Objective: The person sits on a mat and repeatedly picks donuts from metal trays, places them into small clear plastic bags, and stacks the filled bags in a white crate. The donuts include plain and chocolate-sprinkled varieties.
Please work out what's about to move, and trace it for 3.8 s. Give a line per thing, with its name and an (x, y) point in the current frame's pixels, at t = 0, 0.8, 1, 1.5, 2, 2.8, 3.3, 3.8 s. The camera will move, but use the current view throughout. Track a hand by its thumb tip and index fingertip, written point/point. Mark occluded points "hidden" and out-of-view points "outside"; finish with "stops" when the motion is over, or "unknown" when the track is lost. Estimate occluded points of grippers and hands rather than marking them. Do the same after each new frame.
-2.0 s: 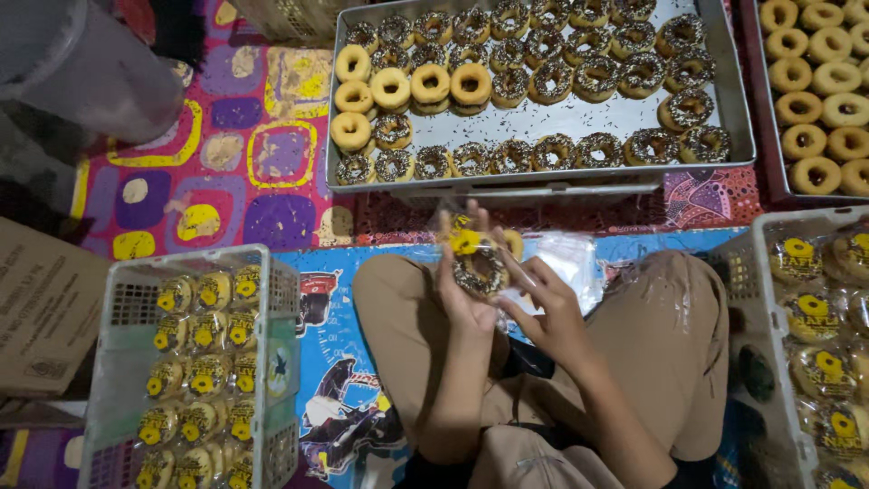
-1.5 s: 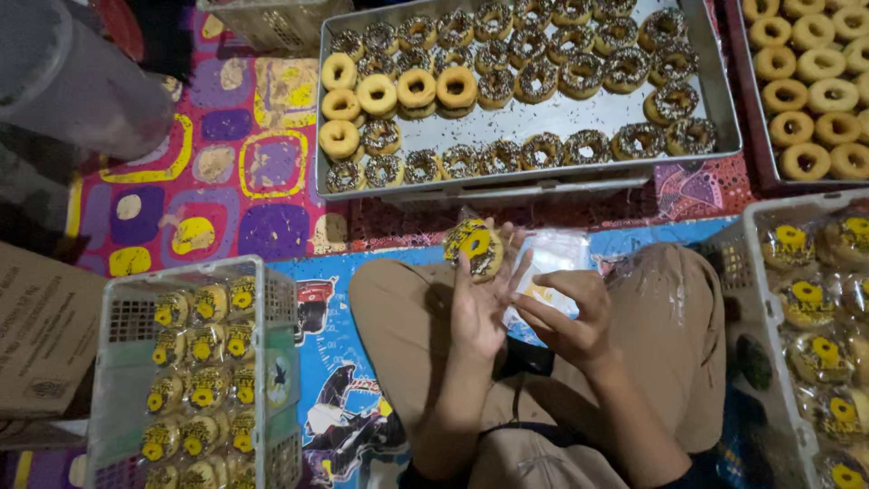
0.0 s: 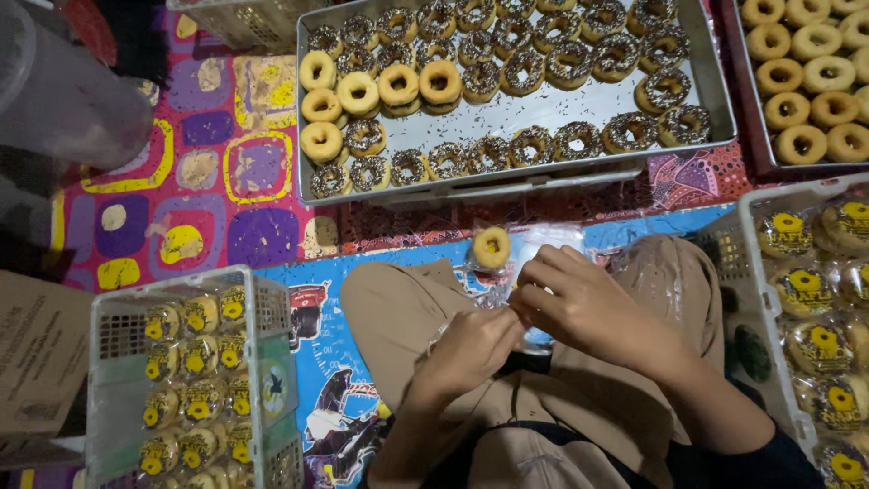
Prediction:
chocolate-sprinkled donut: (527, 302) (456, 289) (446, 303) (407, 298) (476, 275) (593, 264) (585, 272) (589, 284)
clear bag with yellow logo: (513, 304) (452, 289) (442, 305) (407, 299) (474, 276) (590, 265) (581, 275) (585, 286)
left hand: (520, 324)/(519, 320) (412, 274)/(420, 256) (412, 264)/(428, 267) (385, 299)/(386, 303) (453, 274)/(431, 264) (513, 255)/(528, 210) (539, 225)/(601, 245) (562, 274)/(615, 243)
right hand: (541, 321)/(534, 301) (450, 310)/(455, 242) (467, 346)/(446, 297) (440, 296)/(439, 308) (602, 364)/(595, 348) (603, 288)/(602, 270) (602, 297)/(615, 289) (667, 235)/(646, 240)

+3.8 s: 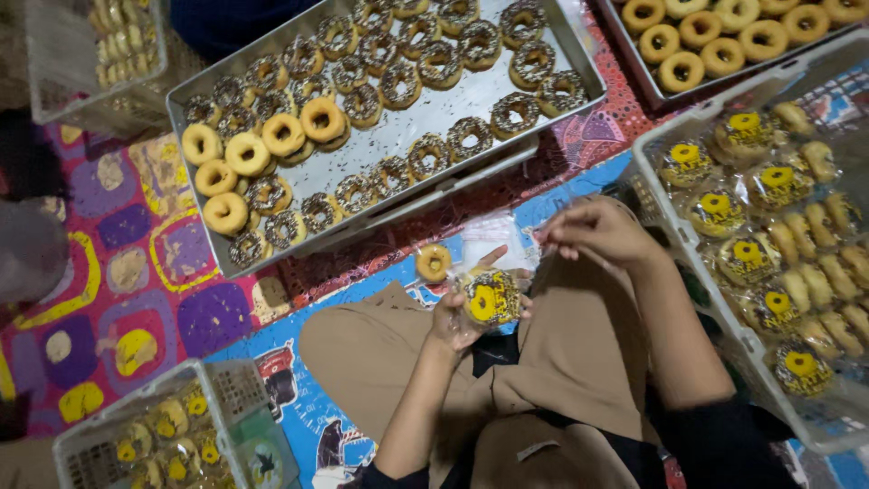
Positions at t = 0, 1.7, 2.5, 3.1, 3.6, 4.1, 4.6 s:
chocolate-sprinkled donut: (492, 297) (468, 257) (846, 295) hidden hidden hidden hidden
clear bag with yellow logo: (489, 300) (467, 260) (847, 293) hidden hidden hidden hidden
stack of clear plastic bags: (492, 244) (492, 244) (492, 244) (483, 266) (482, 272) (480, 257) (477, 261)
left hand: (460, 300)/(509, 247) (476, 275)/(455, 232) (260, 318)/(300, 287) (276, 370)/(261, 366) (356, 347)/(344, 334) (463, 274)/(433, 262) (472, 271)/(440, 270)
right hand: (552, 227)/(539, 234) (762, 238)/(848, 182) (801, 301)/outside (503, 267)/(496, 255) (467, 250)/(470, 247) (477, 267)/(491, 244) (478, 267)/(497, 247)

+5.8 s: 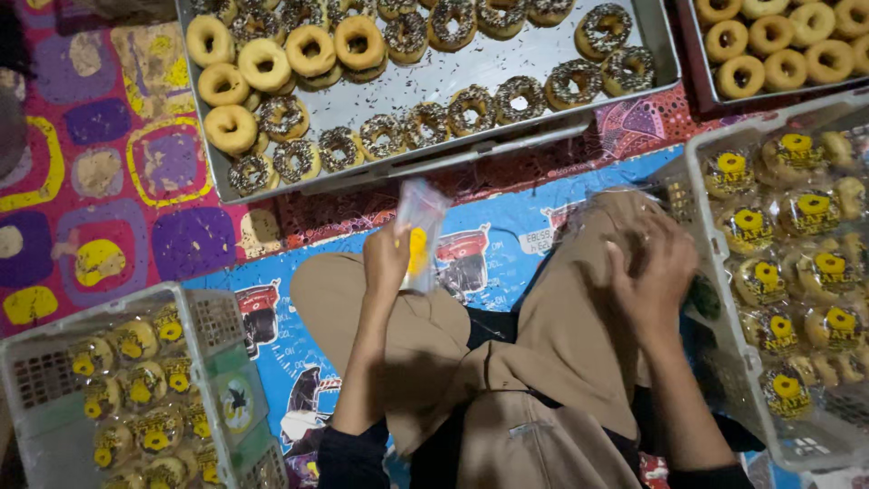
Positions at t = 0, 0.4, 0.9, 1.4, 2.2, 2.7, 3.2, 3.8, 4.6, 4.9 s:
stack of clear plastic bags: (418, 236) (366, 263) (326, 297) (258, 350) (426, 236) (473, 229) (465, 220) (479, 212) (474, 209) (482, 209)
left hand: (407, 227)/(404, 224) (355, 265)/(358, 260) (319, 299)/(306, 286) (274, 333)/(264, 322) (426, 244)/(415, 225) (465, 238)/(432, 219) (465, 247)/(438, 220) (477, 228)/(442, 204) (466, 209)/(446, 199) (558, 239)/(572, 222)
right hand: (610, 248)/(639, 220) (563, 227)/(592, 164) (459, 296)/(453, 251) (280, 235)/(276, 233) (479, 410)/(464, 401) (515, 239)/(513, 227) (477, 238)/(477, 234) (485, 226)/(501, 183) (489, 217)/(491, 222) (534, 236)/(518, 205)

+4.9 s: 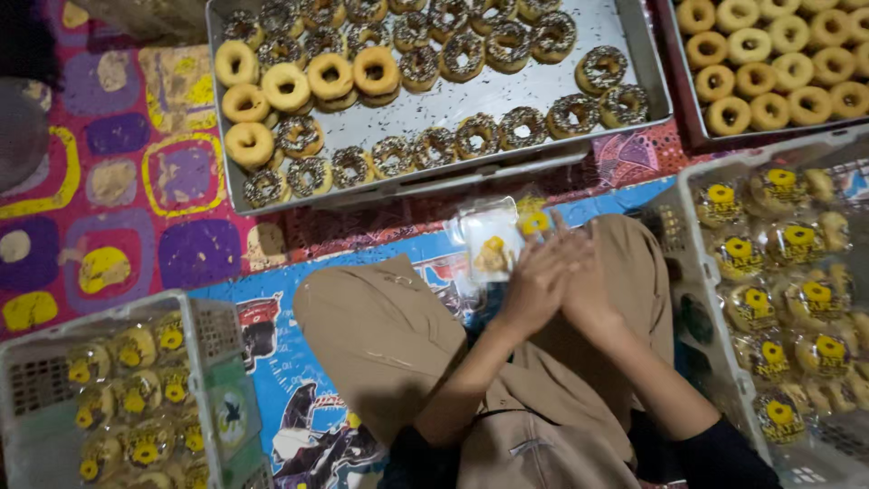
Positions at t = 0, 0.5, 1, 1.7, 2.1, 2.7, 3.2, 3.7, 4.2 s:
chocolate-sprinkled donut: (600, 69) (600, 69) (600, 53) (482, 262) (419, 248) (484, 341) (424, 317) (441, 309) (404, 298)
clear bag with yellow logo: (534, 220) (481, 215) (397, 245) (423, 247) (406, 239) (480, 336) (421, 313) (434, 316) (402, 297)
left hand: (570, 268)/(583, 252) (462, 191)/(475, 189) (376, 217)/(380, 204) (391, 232)/(412, 220) (390, 241)/(391, 211) (470, 318)/(480, 303) (406, 310)/(422, 300) (381, 307)/(374, 280) (355, 279)/(357, 276)
right hand: (545, 264)/(531, 233) (590, 267)/(572, 248) (577, 68)/(628, 55) (483, 291)/(502, 248) (458, 294)/(455, 257) (464, 321)/(459, 301) (543, 219)/(552, 225) (422, 316)/(423, 249) (417, 260)/(416, 266)

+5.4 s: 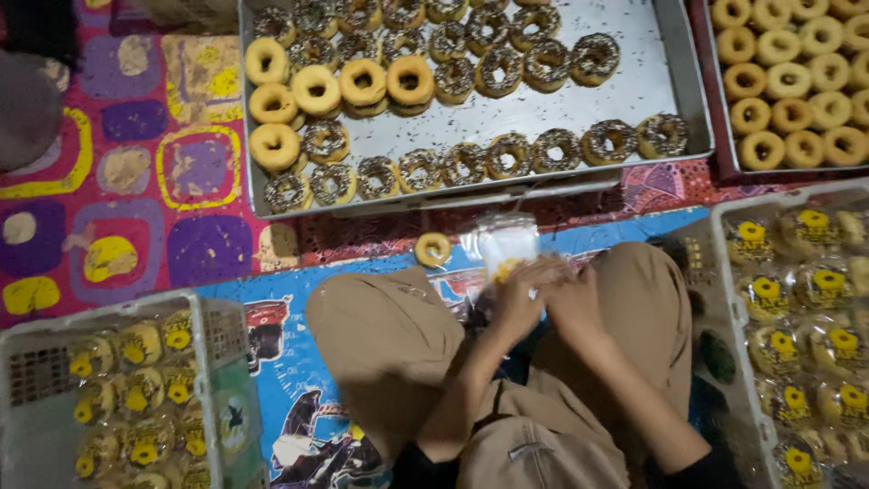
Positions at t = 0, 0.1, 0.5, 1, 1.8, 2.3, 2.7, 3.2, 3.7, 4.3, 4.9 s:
chocolate-sprinkled donut: (593, 58) (593, 58) (593, 58) (552, 208) (475, 313) (512, 398) (517, 401) (449, 306) (452, 347) (406, 341) (402, 324)
clear bag with yellow logo: (523, 272) (567, 246) (429, 245) (435, 237) (474, 318) (511, 403) (519, 406) (447, 310) (449, 343) (404, 334) (403, 324)
left hand: (550, 278)/(553, 278) (576, 303)/(583, 290) (400, 237)/(410, 234) (404, 242)/(426, 227) (444, 280)/(473, 265) (509, 353)/(519, 344) (506, 363)/(509, 363) (429, 317)/(413, 283) (422, 311)/(431, 315) (378, 297)/(386, 299) (377, 332)/(377, 340)
right hand: (547, 294)/(536, 285) (543, 291)/(545, 261) (582, 100)/(612, 82) (556, 231)/(575, 192) (503, 359)/(493, 358) (516, 360)/(510, 340) (527, 378)/(508, 357) (481, 329)/(488, 276) (465, 320)/(462, 295) (420, 285)/(419, 285) (440, 328)/(439, 333)

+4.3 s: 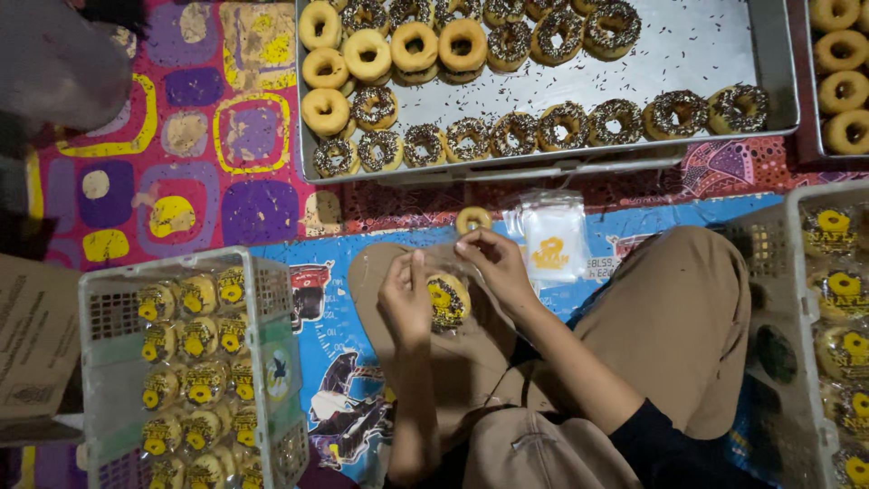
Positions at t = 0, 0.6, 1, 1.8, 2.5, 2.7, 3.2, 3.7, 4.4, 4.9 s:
chocolate-sprinkled donut: (444, 300) (436, 289) (477, 217) stops
clear bag with yellow logo: (443, 292) (437, 289) (477, 217) stops
chocolate-sprinkled donut: (611, 29) (611, 29) (611, 29) (611, 29) (611, 29) (625, 15) (536, 272) (489, 276) (480, 277) (536, 352)
clear bag with yellow logo: hidden hidden hidden (657, 231) (464, 222) (459, 223) (470, 226) (449, 247) (454, 269) (532, 348)
left hand: (418, 256)/(424, 259) (412, 293)/(412, 301) (470, 215)/(451, 202) (573, 231)/(576, 232) (442, 211)/(451, 206) (430, 214)/(447, 207) (447, 227)/(463, 208) (434, 261)/(421, 202) (477, 286)/(491, 231) (455, 300)/(469, 272)
right hand: (460, 247)/(458, 247) (474, 295)/(472, 300) (555, 232)/(561, 211) (638, 259)/(647, 232) (606, 76)/(658, 44) (624, 37)/(659, 9) (556, 304)/(570, 266) (520, 310)/(531, 269) (516, 317)/(523, 275) (523, 351)/(518, 333)

